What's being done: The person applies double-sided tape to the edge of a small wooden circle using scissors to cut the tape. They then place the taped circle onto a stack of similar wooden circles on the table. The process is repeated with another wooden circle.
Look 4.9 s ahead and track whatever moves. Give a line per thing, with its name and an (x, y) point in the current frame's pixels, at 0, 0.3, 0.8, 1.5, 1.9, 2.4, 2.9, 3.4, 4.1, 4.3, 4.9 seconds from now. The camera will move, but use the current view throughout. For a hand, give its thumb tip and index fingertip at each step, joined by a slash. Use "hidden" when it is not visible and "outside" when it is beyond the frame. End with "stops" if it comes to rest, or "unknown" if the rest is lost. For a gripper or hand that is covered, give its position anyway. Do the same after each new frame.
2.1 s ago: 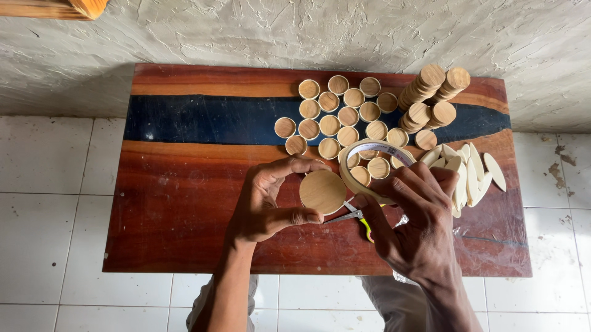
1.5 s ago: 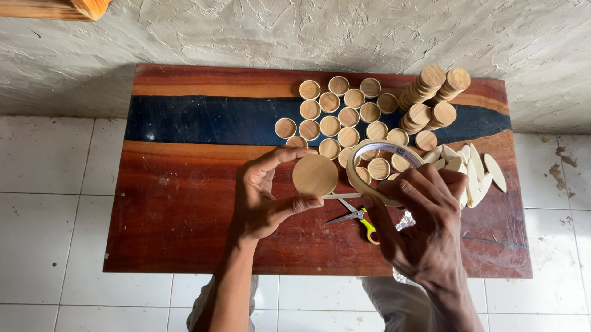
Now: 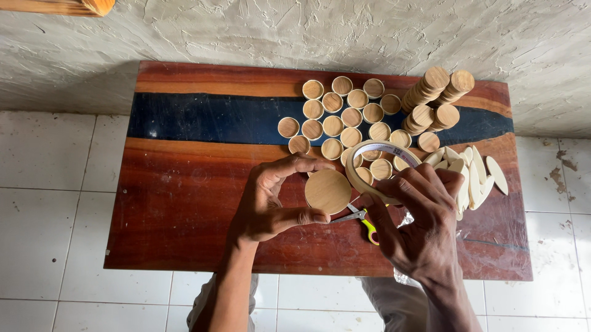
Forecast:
roll of double-sided tape: (384, 172) (380, 172) (378, 174) (382, 168) (388, 164) (388, 161) (387, 162) (391, 160) (389, 164) stops
small wooden disc: (328, 191) (328, 194) (330, 200) (334, 186) (340, 176) (342, 171) (342, 170) (332, 173) (338, 180) (338, 181) (336, 174)
left hand: (328, 221)/(331, 172) (325, 227)/(331, 174) (321, 231)/(331, 179) (326, 213)/(340, 158) (359, 201)/(344, 132) (353, 194)/(336, 137) (359, 193)/(335, 144) (355, 192)/(320, 151) (357, 201)/(333, 156) (358, 203)/(334, 156) (352, 192)/(335, 149)
right hand: (366, 194)/(371, 201) (361, 198)/(366, 199) (359, 200)/(364, 202) (364, 193)/(367, 192) (372, 182)/(375, 190) (370, 179)/(377, 190) (371, 180)/(377, 189) (372, 183)/(375, 187) (367, 189)/(370, 194) (367, 191)/(370, 197) (364, 185)/(370, 193)

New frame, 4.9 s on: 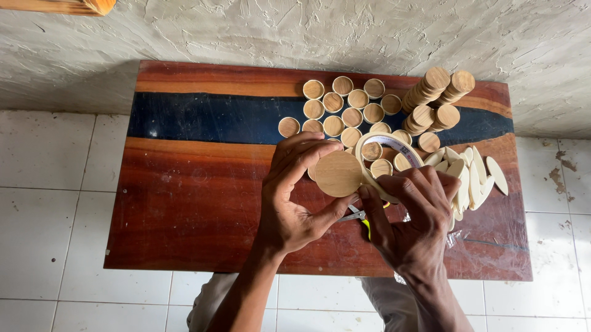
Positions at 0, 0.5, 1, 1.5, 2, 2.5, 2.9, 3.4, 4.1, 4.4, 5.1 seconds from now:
roll of double-sided tape: (389, 166) (371, 170) (358, 177) (357, 178) (354, 177) (356, 174) (353, 173) (352, 173) (354, 174) (352, 176) (348, 184)
small wooden disc: (338, 173) (327, 172) (320, 177) (318, 178) (316, 177) (317, 177) (316, 178) (316, 177) (320, 176) (318, 175) (309, 173)
left hand: (354, 191)/(337, 149) (345, 190)/(328, 156) (337, 186)/(330, 173) (327, 180)/(326, 173) (325, 180)/(326, 173) (330, 188)/(328, 171) (328, 191)/(328, 171) (326, 188)/(331, 171) (335, 184)/(330, 162) (333, 183)/(327, 160) (319, 175)/(308, 159)
right hand: (366, 185)/(372, 193) (358, 181)/(363, 186) (337, 183)/(347, 183) (343, 180)/(350, 187) (337, 180)/(346, 187) (339, 178)/(349, 188) (334, 178)/(346, 188) (332, 178)/(344, 188) (335, 179)/(348, 186) (334, 179)/(346, 186) (332, 190)/(344, 173)

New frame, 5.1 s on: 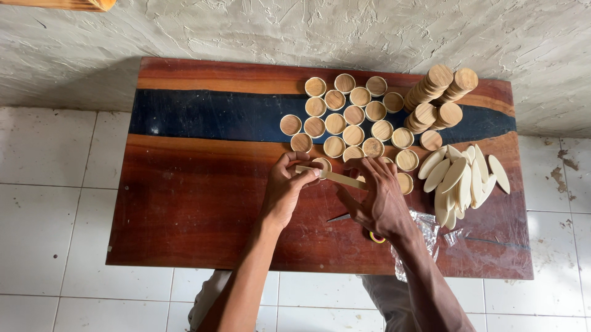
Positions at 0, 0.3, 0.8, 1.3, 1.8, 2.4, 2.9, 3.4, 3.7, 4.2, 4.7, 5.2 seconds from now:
roll of double-sided tape: (349, 181) (342, 176) (326, 168) (319, 181) (317, 199) (311, 198) (311, 200) (312, 215) (310, 222) (315, 227) (328, 232) (324, 231)
yellow-handled scissors: (350, 215) (350, 215) (350, 215) (359, 221) (363, 229) (359, 225) (343, 219) (372, 211) (362, 213) (356, 216) (351, 210) (350, 213)
small wooden disc: (310, 170) (303, 168) (290, 165) (283, 163) (294, 162) (296, 157) (299, 158) (310, 172) (319, 179) (327, 187) (333, 190) (332, 191)
left hand: (321, 172)/(309, 156) (314, 168)/(302, 155) (299, 161)/(293, 155) (293, 156)/(289, 151) (306, 161)/(289, 154) (304, 157)/(296, 143) (303, 155)/(305, 144) (307, 189)/(323, 156) (310, 171)/(333, 165) (331, 185)/(342, 177) (317, 154)/(344, 165) (313, 153)/(343, 172)
right hand: (333, 187)/(345, 170) (334, 194)/(350, 162) (354, 231)/(362, 211) (377, 235)/(369, 208) (399, 233)/(370, 212) (390, 239)/(368, 217) (374, 217)/(355, 214) (419, 230)/(383, 208) (410, 223)/(372, 209) (402, 223)/(365, 214) (387, 224)/(364, 204) (380, 231)/(358, 213)

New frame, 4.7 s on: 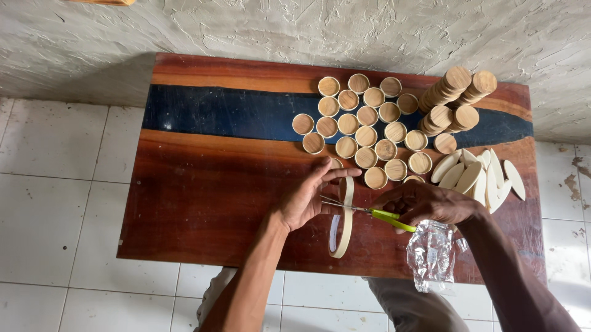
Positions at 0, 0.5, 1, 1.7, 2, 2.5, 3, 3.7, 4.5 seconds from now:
roll of double-sided tape: (340, 232) (336, 232) (324, 227) (319, 215) (320, 219) (320, 220) (323, 218) (314, 224) (305, 207)
yellow-handled scissors: (371, 211) (368, 214) (373, 231) (373, 221) stops
small wooden disc: (346, 190) (345, 191) (341, 189) (331, 175) (340, 183) (342, 184) (341, 181) (348, 184) (359, 184)
left hand: (332, 153)/(357, 165) (328, 152)/(357, 172) (331, 161)/(356, 178) (327, 175)/(339, 155) (341, 179)/(350, 160) (344, 182)/(351, 165) (341, 182)/(353, 159) (347, 171)/(342, 179) (317, 161)/(313, 166)
right hand: (401, 226)/(376, 205) (392, 234)/(370, 215) (411, 250)/(371, 223) (368, 206)/(366, 194) (340, 182)/(337, 183) (333, 196)/(340, 183) (338, 190)/(348, 181) (341, 189)/(343, 189) (364, 187)/(366, 188)

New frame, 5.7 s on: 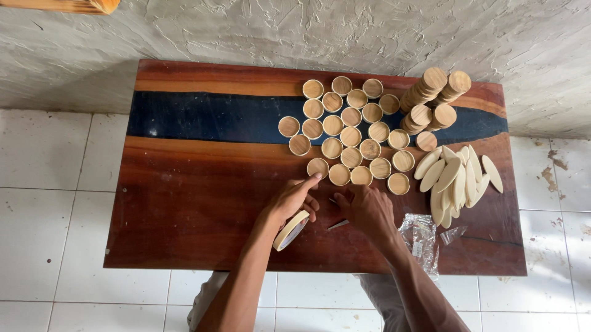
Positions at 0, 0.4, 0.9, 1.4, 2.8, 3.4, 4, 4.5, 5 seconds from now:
roll of double-sided tape: (292, 231) (298, 222) (322, 195) (336, 173) (322, 159) (336, 155) (360, 147) (379, 143) (394, 137)
small wooden disc: (339, 174) (335, 162) (335, 162) (335, 162) (335, 162) (335, 162) (335, 162) (335, 162) hidden
small wooden disc: (444, 114) (444, 114) (444, 114) (444, 114) (357, 169) (356, 186) (322, 147) (349, 125) (355, 139)
tape-edged wooden disc: (318, 169) (313, 155) (315, 155) (315, 155) (315, 155) (315, 155) hidden hidden hidden
left hand: (323, 175)/(316, 187) (314, 169)/(313, 174) (304, 161)/(308, 159) (346, 190)/(342, 181) (328, 170)/(329, 143) (355, 191)/(360, 191) (322, 153)/(309, 126) (377, 152)/(377, 132) (377, 155)/(379, 147)
right hand: (334, 194)/(347, 204) (347, 180)/(352, 175) (322, 220)/(321, 212) (318, 202)/(323, 197) (360, 170)/(341, 174) (349, 161)/(337, 157) (374, 151)/(366, 170) (395, 157)/(375, 170) (389, 162)/(372, 158)

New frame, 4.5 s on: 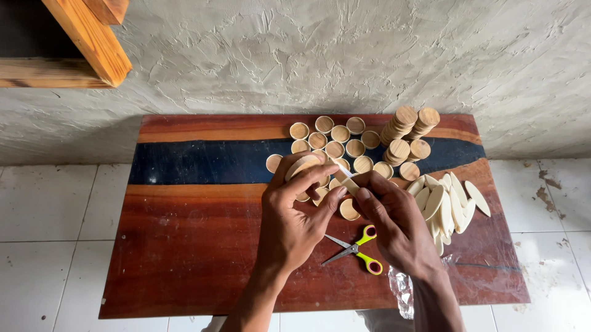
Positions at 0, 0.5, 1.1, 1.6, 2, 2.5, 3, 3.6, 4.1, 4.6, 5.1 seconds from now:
roll of double-sided tape: (346, 179) (357, 173) (355, 183) (360, 209) (377, 230) (394, 232) stops
small wooden disc: (304, 169) (309, 180) (308, 178) (319, 196) (339, 205) (343, 210) (344, 212) (344, 214) stops
left hand: (342, 188)/(340, 170) (342, 190)/(342, 183) (336, 196)/(340, 193) (324, 204)/(305, 157) (339, 210)/(344, 205) (343, 214)/(353, 211) (342, 215)/(355, 211) (342, 215)/(356, 211) (340, 217)/(356, 211) (341, 219)/(357, 211) (368, 231)/(359, 213)
right hand: (359, 191)/(347, 203) (354, 196)/(342, 193) (354, 195)/(352, 173) (374, 206)/(365, 206) (370, 220)/(361, 229) (370, 227)/(364, 229) (370, 227)/(363, 227) (369, 226)/(362, 230) (369, 223)/(363, 229) stops

